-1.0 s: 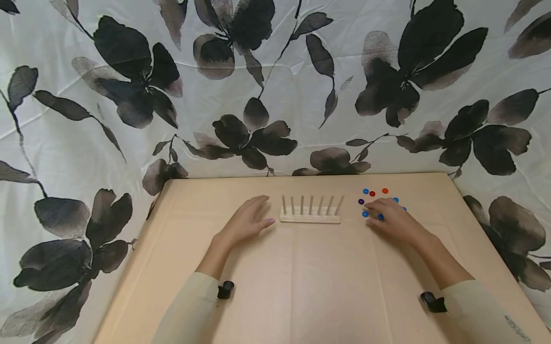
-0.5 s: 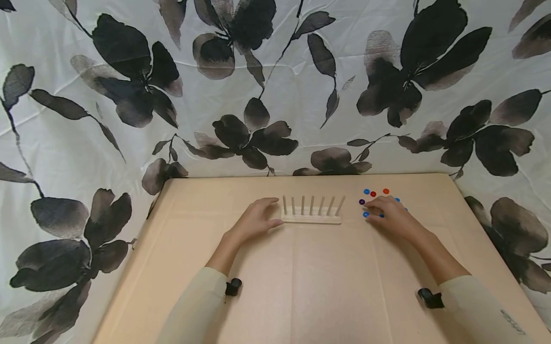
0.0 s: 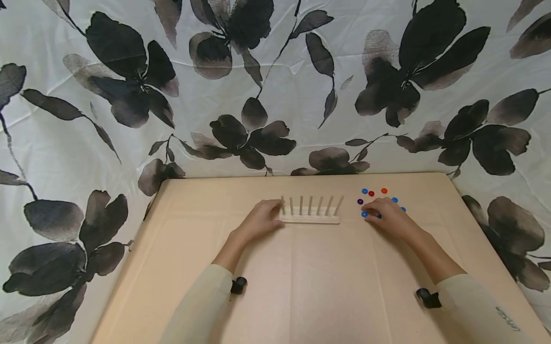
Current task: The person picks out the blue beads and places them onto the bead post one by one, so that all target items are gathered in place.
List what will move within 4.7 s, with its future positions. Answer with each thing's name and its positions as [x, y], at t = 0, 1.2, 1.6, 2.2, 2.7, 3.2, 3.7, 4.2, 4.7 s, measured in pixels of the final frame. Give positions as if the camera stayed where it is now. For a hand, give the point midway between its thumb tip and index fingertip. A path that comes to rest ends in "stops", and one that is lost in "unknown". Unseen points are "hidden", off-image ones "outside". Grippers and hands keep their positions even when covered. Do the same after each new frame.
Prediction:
blue bead: [365, 214] [365, 214] [366, 210] [364, 196] [353, 189] [334, 189] [315, 191] [296, 191] [283, 195]
right hand: [364, 216] [364, 216] [365, 212] [363, 198] [351, 191] [334, 190] [314, 193] [295, 194] [281, 198]

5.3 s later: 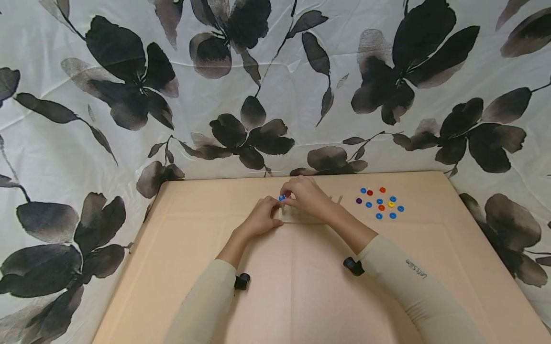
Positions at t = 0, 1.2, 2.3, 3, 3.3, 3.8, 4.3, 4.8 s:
blue bead: [282, 198] [285, 210] stops
right hand: [280, 200] [289, 195] [353, 199] [376, 209] [376, 214] [378, 216] [379, 218] [376, 214]

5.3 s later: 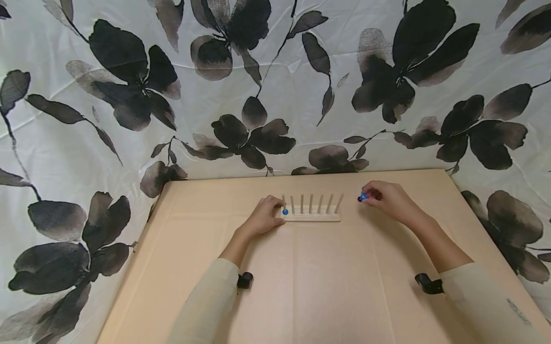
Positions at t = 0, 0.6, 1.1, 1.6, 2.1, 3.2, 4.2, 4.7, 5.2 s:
blue bead: [363, 196] [345, 173] [322, 176] [303, 182] [289, 189] [285, 193] [287, 205] stops
right hand: [364, 199] [344, 177] [321, 179] [301, 185] [287, 192] [286, 193] [300, 186] [337, 185] [372, 192]

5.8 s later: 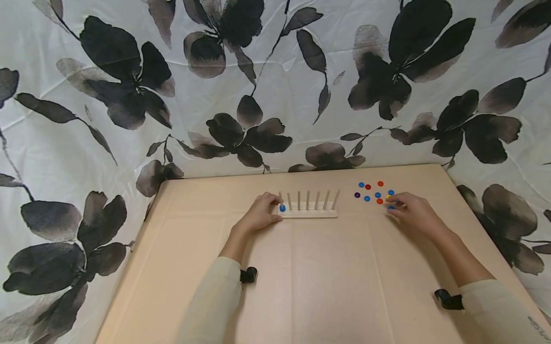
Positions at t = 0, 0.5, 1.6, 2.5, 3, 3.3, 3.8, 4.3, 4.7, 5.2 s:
blue bead: [391, 207] [391, 207] [390, 208] [365, 187] [339, 180] [321, 179] [298, 182] [282, 189] stops
right hand: [387, 208] [388, 211] [389, 212] [365, 191] [339, 183] [320, 182] [296, 186] [280, 191] stops

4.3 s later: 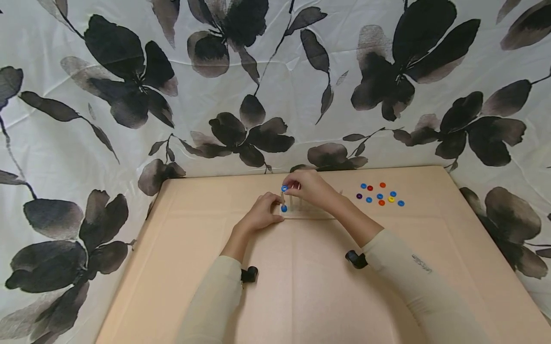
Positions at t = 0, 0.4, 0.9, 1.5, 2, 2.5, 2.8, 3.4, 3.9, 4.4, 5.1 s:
blue bead: [284, 188] [281, 192] [283, 191] [285, 202] stops
right hand: [282, 191] [280, 194] [282, 192] [284, 191] [290, 187] [316, 182] [336, 180] [377, 183] [393, 191] [397, 194] [399, 197]

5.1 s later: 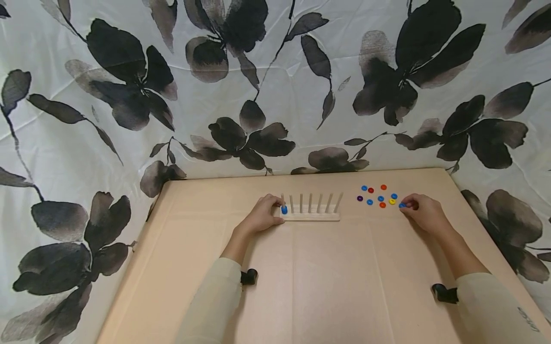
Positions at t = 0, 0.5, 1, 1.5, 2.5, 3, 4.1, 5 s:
blue bead: [402, 205] [402, 206] [395, 201] [381, 193] [339, 179] [311, 182] [280, 192] [281, 198]
right hand: [403, 208] [403, 209] [394, 204] [383, 196] [339, 181] [312, 185] [280, 195] [281, 197]

